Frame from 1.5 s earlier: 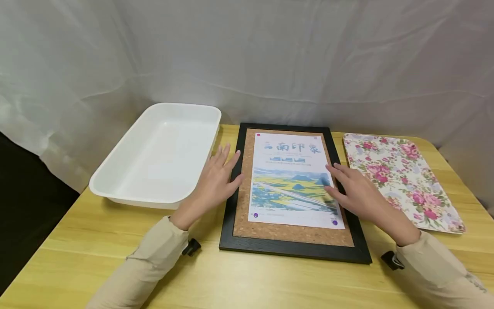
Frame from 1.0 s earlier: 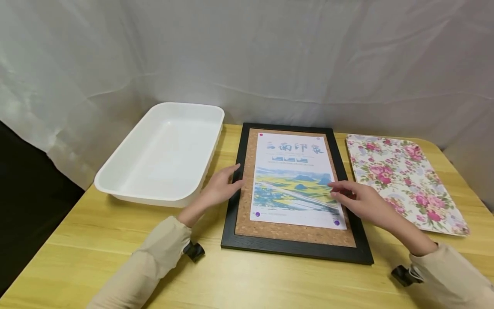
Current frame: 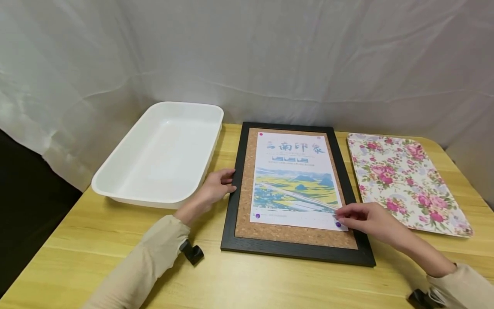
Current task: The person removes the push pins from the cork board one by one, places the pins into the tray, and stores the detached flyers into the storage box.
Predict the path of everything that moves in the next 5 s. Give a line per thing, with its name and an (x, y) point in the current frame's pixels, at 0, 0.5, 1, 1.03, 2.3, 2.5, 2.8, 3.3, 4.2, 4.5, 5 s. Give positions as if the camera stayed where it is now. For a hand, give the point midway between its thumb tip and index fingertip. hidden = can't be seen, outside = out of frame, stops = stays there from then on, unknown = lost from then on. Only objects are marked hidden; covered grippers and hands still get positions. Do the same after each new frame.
purple push pin: (338, 224) (338, 223) (338, 223) (338, 223) (338, 225) (338, 225) (337, 224) (337, 224) (340, 210) (337, 194) (338, 172)
right hand: (339, 217) (340, 222) (338, 225) (337, 225) (336, 229) (337, 228) (335, 226) (336, 227) (341, 212) (337, 196) (337, 173)

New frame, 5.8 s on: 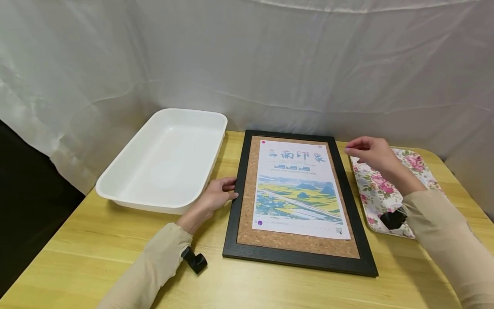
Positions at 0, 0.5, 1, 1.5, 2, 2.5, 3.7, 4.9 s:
purple push pin: (347, 149) (357, 137) (361, 140) (365, 148) (364, 157) (364, 162) stops
right hand: (346, 149) (355, 137) (360, 139) (365, 147) (363, 158) (363, 163) (368, 152) (297, 172)

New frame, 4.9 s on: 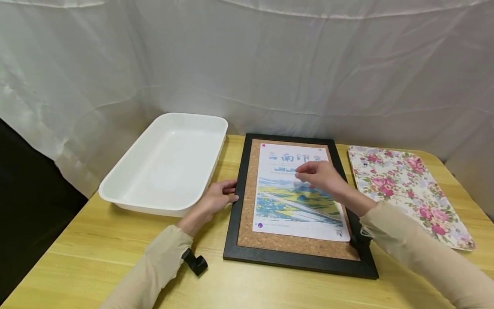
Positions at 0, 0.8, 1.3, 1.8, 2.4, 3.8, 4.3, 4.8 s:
right hand: (297, 175) (270, 215) (263, 223) (263, 226) (261, 229) stops

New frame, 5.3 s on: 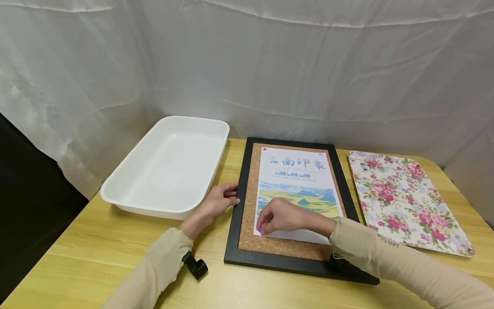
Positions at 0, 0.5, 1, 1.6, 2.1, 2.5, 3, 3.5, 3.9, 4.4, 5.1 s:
purple push pin: (261, 228) (264, 220) (277, 198) (296, 175) (316, 163) (331, 156) (349, 154) (362, 161) (369, 166) (370, 169) (370, 171)
right hand: (261, 234) (264, 223) (278, 200) (297, 179) (316, 163) (333, 154) (350, 153) (362, 160) (369, 166) (369, 169) (370, 171)

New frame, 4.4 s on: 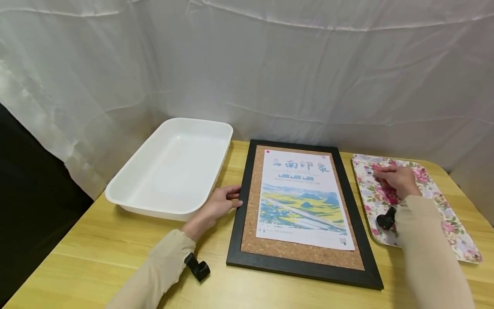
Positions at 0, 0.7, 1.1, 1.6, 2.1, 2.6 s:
right hand: (373, 172) (374, 174) (374, 174) (378, 168) (364, 152) (343, 147)

